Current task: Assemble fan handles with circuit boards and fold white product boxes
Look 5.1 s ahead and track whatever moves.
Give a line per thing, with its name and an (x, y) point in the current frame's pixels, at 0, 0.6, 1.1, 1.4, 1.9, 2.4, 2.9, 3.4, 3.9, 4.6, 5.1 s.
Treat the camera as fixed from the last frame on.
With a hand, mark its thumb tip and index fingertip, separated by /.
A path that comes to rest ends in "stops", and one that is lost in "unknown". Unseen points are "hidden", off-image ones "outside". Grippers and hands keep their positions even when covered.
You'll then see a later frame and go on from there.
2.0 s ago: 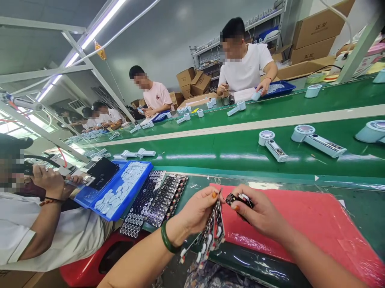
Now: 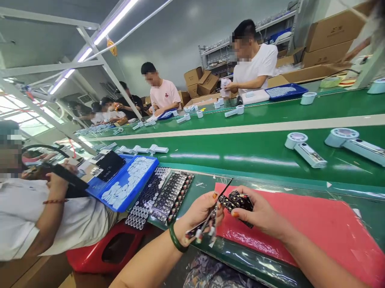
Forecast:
bunch of black circuit board strips: (232, 206) (241, 218) (233, 212) (236, 206) (236, 212) (237, 205) (246, 204) (233, 202) (232, 202) (245, 200) (238, 192)
thin black panel edge strip: (221, 194) (229, 201) (229, 181) (232, 181) (231, 189) (227, 188) (231, 190) (230, 180) (222, 179) (231, 187) (221, 176)
left hand: (221, 196)/(218, 205) (222, 208)/(222, 210) (226, 186)/(227, 190) (226, 190)/(223, 195) (225, 202)/(224, 206) (222, 195)/(220, 202) (229, 197)/(229, 203) (224, 183)/(222, 183) (217, 188)/(214, 195) (224, 195)/(225, 202) (217, 181)/(216, 186)
right hand: (231, 209)/(233, 202) (239, 222)/(241, 217) (230, 199)/(229, 197) (232, 195)/(233, 191) (234, 207)/(233, 201) (233, 202)/(237, 197) (245, 200)/(242, 193) (228, 200)/(230, 183) (228, 205)/(225, 185) (249, 207)/(237, 191) (233, 197)/(231, 185)

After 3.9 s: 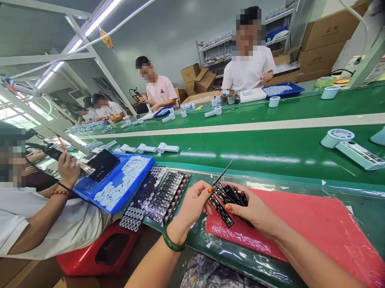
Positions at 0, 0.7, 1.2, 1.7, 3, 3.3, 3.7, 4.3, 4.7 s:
bunch of black circuit board strips: (229, 202) (242, 199) (235, 191) (240, 192) (237, 200) (241, 206) (240, 201) (232, 198) (229, 197)
thin black panel edge strip: (219, 178) (228, 186) (218, 175) (222, 175) (222, 176) (221, 181) (222, 177) (181, 190) (182, 195)
left hand: (213, 187)/(210, 194) (221, 195)/(221, 202) (214, 180)/(212, 185) (215, 197)/(214, 199) (226, 196)/(215, 202) (222, 201)/(215, 207) (220, 195)/(218, 203) (186, 200)/(189, 202) (188, 205)/(191, 208)
right hand: (225, 205)/(222, 184) (247, 207)/(234, 190) (229, 197)/(228, 184) (237, 198)/(233, 184) (235, 211)/(228, 198) (248, 219)/(232, 201) (247, 211)/(233, 199) (231, 199)/(233, 195) (226, 204)/(226, 184)

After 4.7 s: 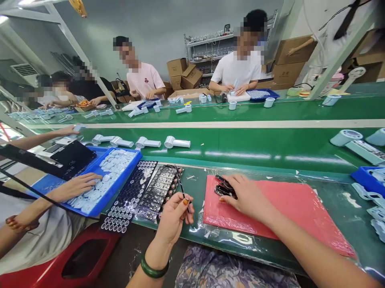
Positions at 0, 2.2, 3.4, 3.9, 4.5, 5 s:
bunch of black circuit board strips: (226, 188) (244, 192) stops
panel of black circuit boards: (159, 190) (164, 188) (199, 203) (208, 239) (198, 227) (211, 220)
thin black panel edge strip: hidden hidden (196, 178) (207, 199) (204, 202) (214, 190)
left hand: (189, 198)/(190, 201) (166, 203)/(157, 188) (200, 237)/(197, 199) (211, 201)/(208, 211) (208, 188)/(205, 195) (206, 196)/(204, 206)
right hand: (222, 195)/(221, 177) (246, 251)/(236, 248) (212, 174)/(206, 187) (220, 205)/(222, 219) (215, 207)/(211, 215) (214, 205)/(202, 197)

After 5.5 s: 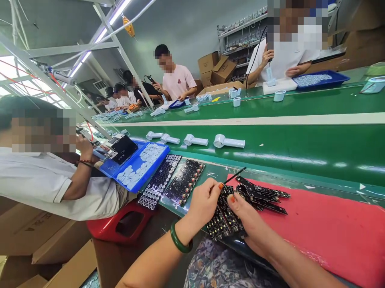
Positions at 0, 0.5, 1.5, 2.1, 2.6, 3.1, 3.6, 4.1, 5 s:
bunch of black circuit board strips: (262, 197) (262, 197) (262, 197) (262, 197) (250, 186) (252, 180) (267, 170) (257, 165) (255, 166)
panel of black circuit boards: (226, 216) (236, 211) (239, 213) (249, 225) (251, 192) (253, 183) (269, 174) (257, 167) (255, 167)
thin black panel edge strip: (232, 178) (227, 204) (251, 177) (231, 207) (224, 176) (225, 186) (219, 192) (232, 182) (227, 183)
left hand: (223, 184)/(219, 195) (227, 206)/(225, 215) (221, 196)/(218, 203) (223, 216)/(223, 222) (216, 202)/(215, 209) (212, 214)/(211, 222) (207, 217)/(207, 226) (219, 205)/(218, 216) (216, 208)/(216, 216)
right hand: (229, 194)/(219, 190) (234, 216)/(232, 202) (242, 215)/(233, 211) (248, 253)/(230, 217) (246, 185)/(249, 167) (259, 191)/(246, 168) (263, 178)/(260, 153) (261, 171)/(255, 148) (266, 176)/(250, 156)

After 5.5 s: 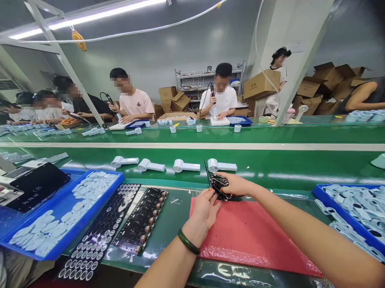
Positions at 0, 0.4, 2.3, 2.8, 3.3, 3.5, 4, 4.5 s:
bunch of black circuit board strips: (219, 186) (221, 182) (204, 139) (200, 139) stops
panel of black circuit boards: (220, 187) (221, 183) (205, 139) (201, 139) stops
thin black panel edge strip: (208, 176) (213, 174) hidden hidden (202, 184) (217, 199) hidden hidden
light blue handheld fan body: (221, 166) (221, 166) (221, 166) (221, 166) (221, 166) (221, 166) (247, 159) (248, 161)
left hand: (216, 191)/(211, 192) (221, 187)/(218, 187) unknown
right hand: (223, 190)/(213, 174) (220, 199)/(213, 174) (208, 140)/(209, 137) (203, 143)/(204, 140) (229, 150)/(226, 147) (242, 180)/(236, 176) unknown

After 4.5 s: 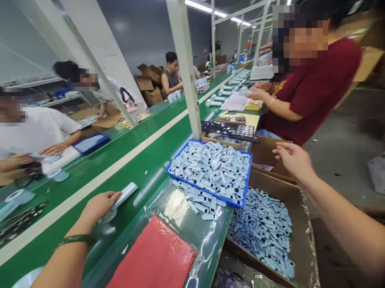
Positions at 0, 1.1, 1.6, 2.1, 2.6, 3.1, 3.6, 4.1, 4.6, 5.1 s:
light blue handheld fan body: (119, 201) outside outside outside outside (132, 203) (131, 192) stops
light blue handheld fan body: outside outside outside outside outside outside (99, 228) (103, 272) outside outside
light blue handle cover with black button: hidden outside outside outside outside (134, 205) (133, 194) stops
light blue handle cover with black button: hidden (216, 228) (216, 228) (216, 228) (216, 228) (204, 237) (190, 248) (184, 268) outside outside
left hand: (122, 191)/(120, 197) outside outside outside outside (124, 208)/(132, 199) (109, 211)/(103, 217) outside/(92, 279) outside outside
right hand: (277, 147)/(269, 148) outside outside outside outside (210, 235)/(205, 230) (194, 241)/(187, 240) (191, 270)/(185, 264) outside outside

